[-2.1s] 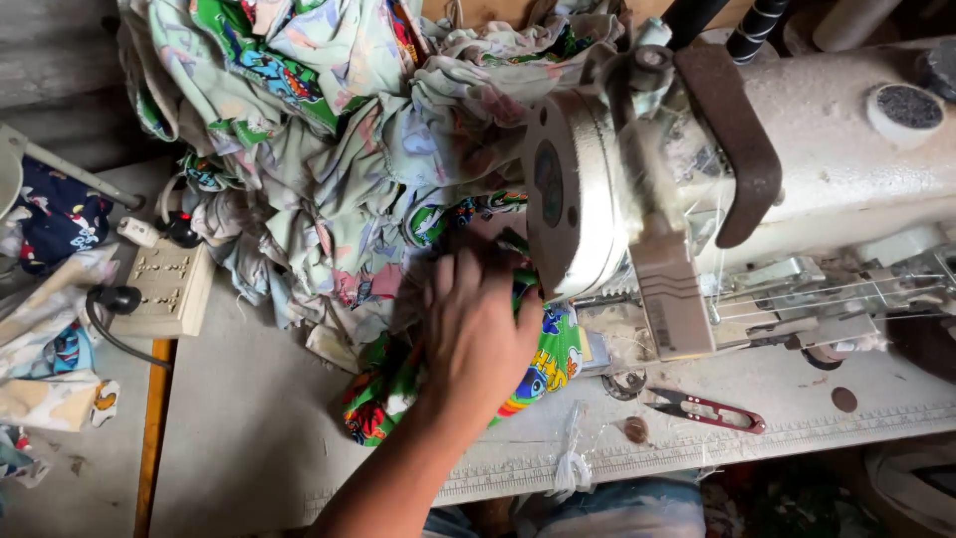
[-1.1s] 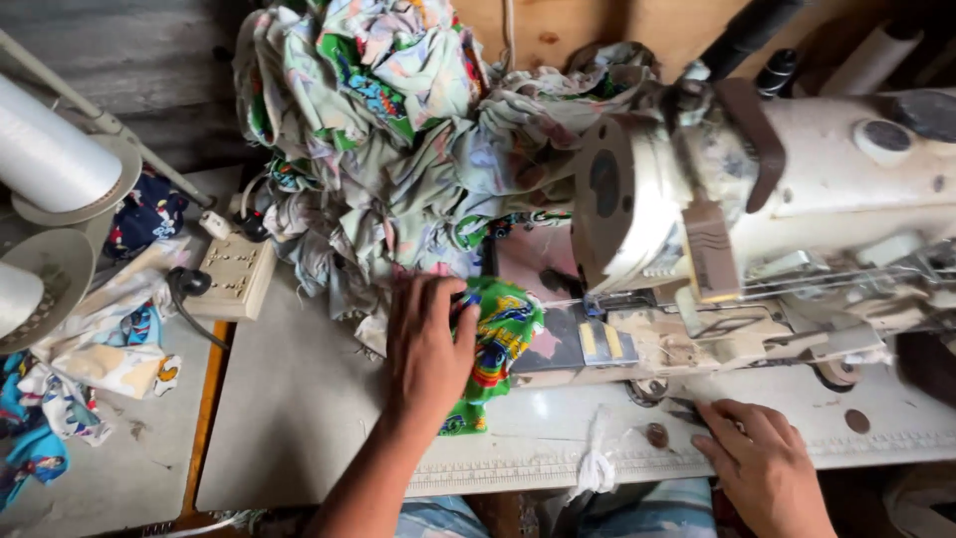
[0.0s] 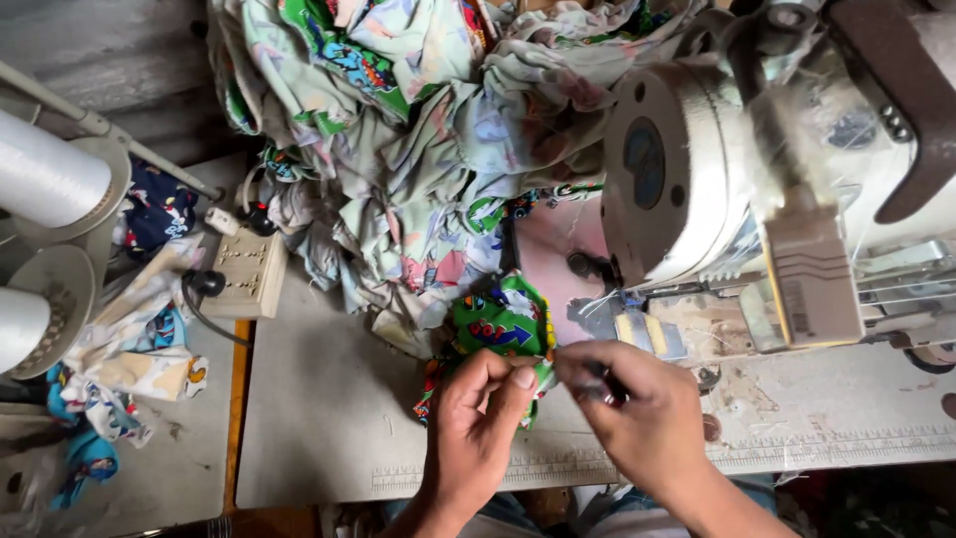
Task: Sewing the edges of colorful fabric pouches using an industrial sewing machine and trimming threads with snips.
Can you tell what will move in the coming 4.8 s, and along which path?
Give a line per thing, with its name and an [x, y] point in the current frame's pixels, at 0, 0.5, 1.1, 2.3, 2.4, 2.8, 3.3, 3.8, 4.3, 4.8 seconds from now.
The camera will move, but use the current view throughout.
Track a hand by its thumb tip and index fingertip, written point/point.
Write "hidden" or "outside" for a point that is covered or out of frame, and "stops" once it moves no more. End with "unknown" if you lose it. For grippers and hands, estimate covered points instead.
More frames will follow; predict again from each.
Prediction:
red-handled thread snips: [597, 383] [647, 386] [606, 395] [630, 431] [624, 432] [632, 440] [601, 424] [616, 410] [658, 410] [618, 391]
bright green printed fabric piece: [490, 336] [475, 352] [477, 354] [480, 351] [483, 351] [483, 356] [486, 352] [488, 352] [506, 352] [504, 374]
left hand: [526, 375]/[517, 404] [560, 375]/[554, 373] [531, 390]/[534, 384] [528, 397]/[510, 385] [530, 399]/[512, 385] [547, 409]/[532, 397] [532, 392]/[513, 381] [551, 404]/[527, 386] [560, 390]/[556, 388] [586, 425]/[594, 409]
right hand: [581, 382]/[560, 365] [616, 406]/[649, 325] [588, 397]/[597, 382] [597, 449]/[612, 408] [591, 450]/[605, 407] [579, 428]/[586, 427] [605, 435]/[593, 412] [615, 427]/[621, 394] [621, 407]/[621, 426] [618, 399]/[630, 384]

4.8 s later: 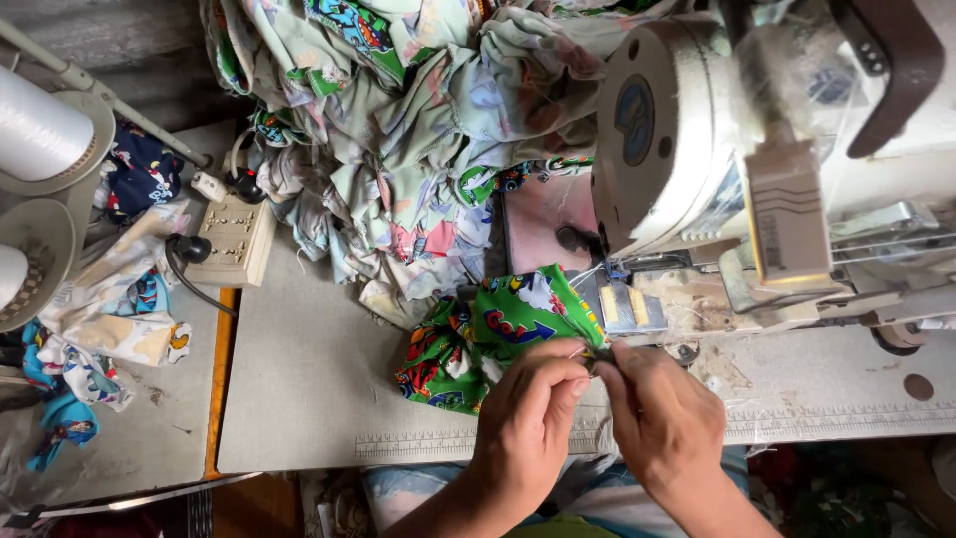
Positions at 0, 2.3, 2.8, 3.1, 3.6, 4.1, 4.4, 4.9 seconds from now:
red-handled thread snips: [603, 357] [785, 381] [785, 381] [785, 381] [785, 381] [785, 381] [774, 368] [632, 445]
pale inside-out garment with green openings: [373, 33] outside outside outside outside [466, 384] [469, 402] [477, 417]
left hand: [571, 384]/[579, 372] outside outside outside [360, 521]/[378, 449] [624, 431]/[615, 419] [632, 435]/[626, 419] [627, 439]/[619, 431]

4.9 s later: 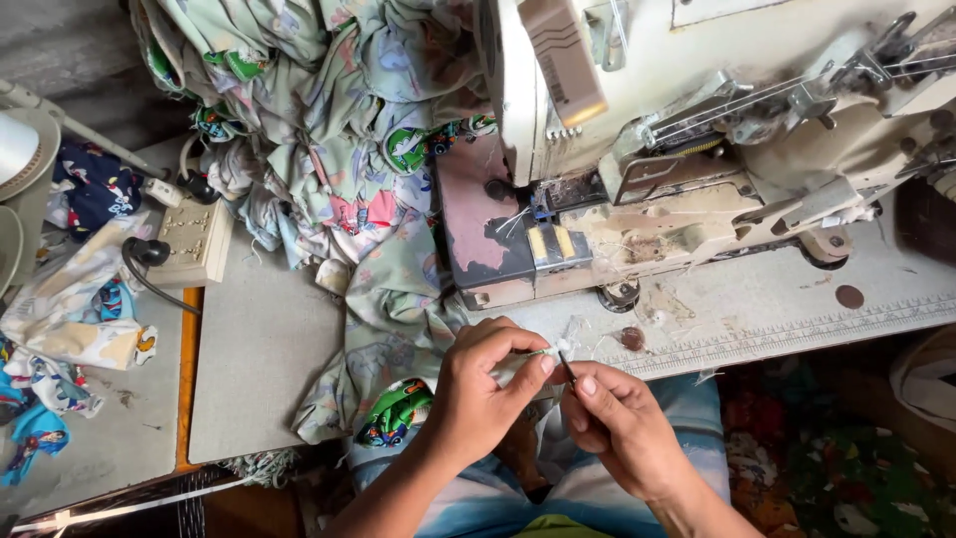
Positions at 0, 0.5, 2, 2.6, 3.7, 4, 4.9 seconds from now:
red-handled thread snips: [572, 378] [706, 283] [828, 273] stops
pale inside-out garment with green openings: [391, 341] [381, 348] [404, 355] [399, 354] [431, 358] [469, 307] [458, 293]
left hand: [549, 358]/[545, 354] [542, 370]/[537, 366] [491, 440]/[479, 419] [481, 435]/[476, 414] [429, 227]/[442, 231] [513, 183]/[503, 198] [509, 162]/[507, 169]
right hand: [582, 381]/[550, 371] [704, 291]/[707, 266] [548, 464]/[537, 423] [529, 438]/[523, 401] [526, 314]/[527, 347] [550, 276]/[538, 318] [546, 274]/[545, 259]

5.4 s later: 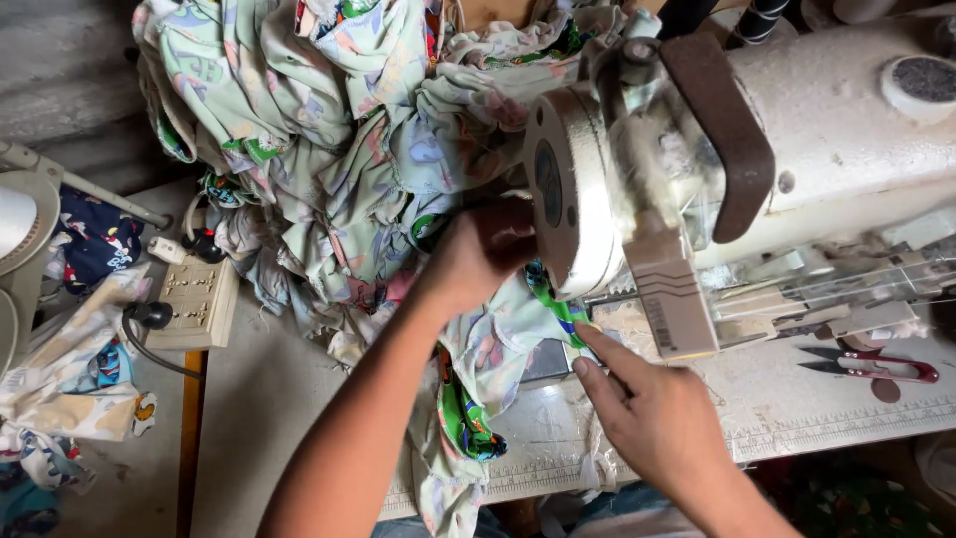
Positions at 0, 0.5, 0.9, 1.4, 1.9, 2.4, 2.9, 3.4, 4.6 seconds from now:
pale inside-out garment with green openings: [485, 366] [466, 407] [468, 401] [464, 464] [491, 412] [485, 354] [484, 447] [485, 452] [517, 474]
left hand: [547, 245]/[557, 225] [543, 335]/[539, 336] [534, 314]/[514, 299] [560, 417]/[544, 400] [530, 357]/[536, 349] [597, 417]/[560, 421] [525, 379]/[536, 368] [526, 373]/[538, 371] [579, 386]/[564, 351]
right hand: [584, 371]/[580, 329] [589, 342]/[566, 316] [590, 351]/[577, 348] [567, 446]/[570, 468] [575, 467]/[576, 483] [576, 419]/[567, 405] [568, 455]/[569, 458] [567, 430]/[568, 410] [584, 395]/[574, 345]

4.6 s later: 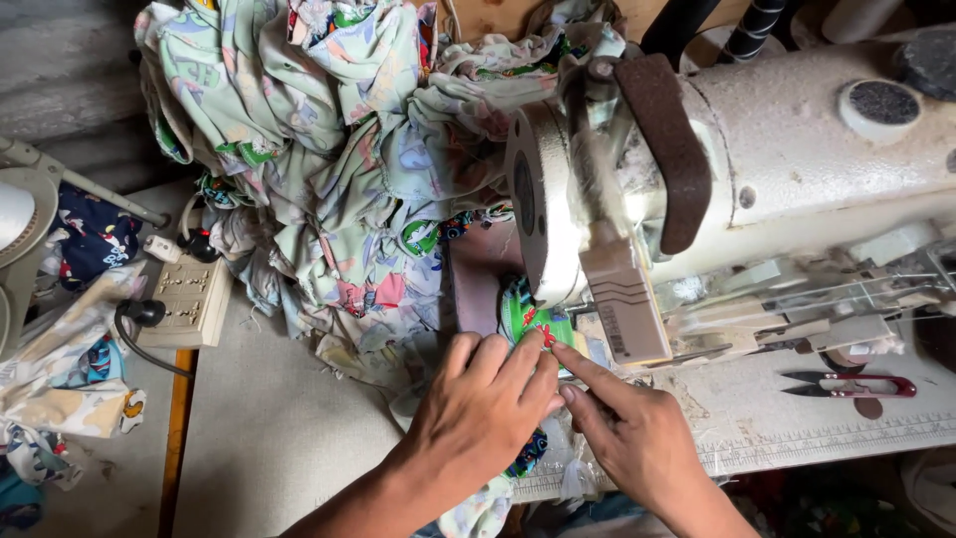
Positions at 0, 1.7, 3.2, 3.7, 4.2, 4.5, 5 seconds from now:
red-handled thread snips: [850, 386] [850, 386] [552, 390] [535, 446] [555, 438] [546, 425] [600, 429]
pale inside-out garment with green openings: [500, 475] [501, 397] [485, 449] [495, 494] [509, 485] [511, 479] [493, 485]
left hand: [564, 389]/[549, 354] [503, 247]/[482, 216] [459, 395]/[463, 392] [510, 429]/[494, 417] [498, 454]/[485, 449] [496, 452]/[487, 454] [462, 403]/[463, 419]
right hand: [570, 399]/[562, 350] outside/[951, 400] [480, 435]/[507, 352] [484, 464]/[473, 419] [521, 448]/[538, 413] [537, 444]/[541, 424] [550, 434]/[580, 360]

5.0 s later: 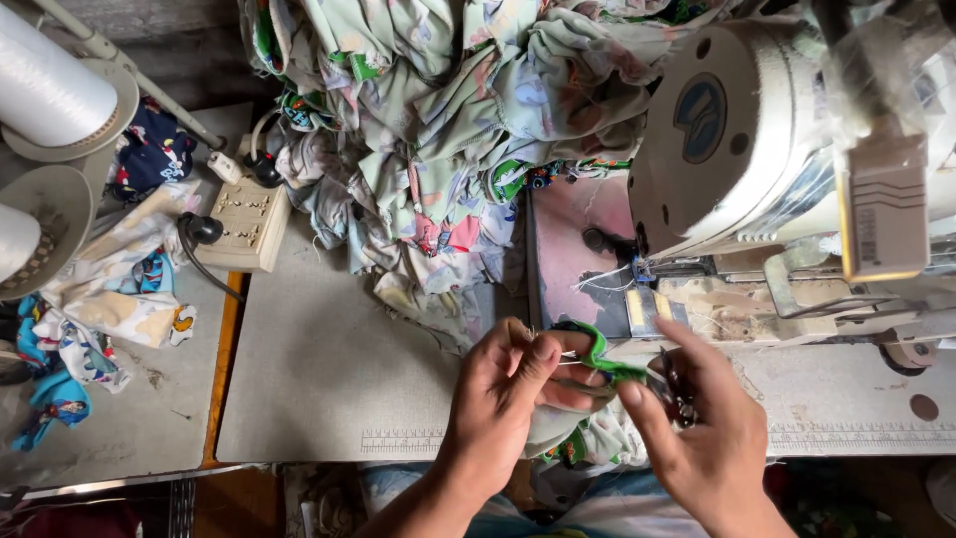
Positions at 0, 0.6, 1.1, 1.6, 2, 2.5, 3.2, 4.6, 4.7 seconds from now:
red-handled thread snips: [672, 392] [636, 389] [772, 382] [832, 385] [832, 385] [832, 385] [824, 378] [854, 452] [814, 459]
pale inside-out garment with green openings: [580, 426] [592, 423] [548, 369] [441, 379] [457, 352] [477, 371] [470, 381] stops
left hand: [554, 344]/[548, 362] [580, 376]/[576, 385] [496, 381]/[477, 383] [151, 270]/[131, 328] [465, 435]/[480, 429] [636, 486]/[601, 473] [550, 516]/[554, 515] [586, 513]/[557, 519] [548, 504]/[534, 508]
right hand: [628, 389]/[662, 322] [624, 396]/[653, 382] [775, 384]/[776, 374] [569, 483]/[560, 461] [593, 435]/[590, 429] [616, 412]/[613, 395] [840, 392]/[836, 367] [815, 441]/[834, 419] [767, 441]/[798, 413]

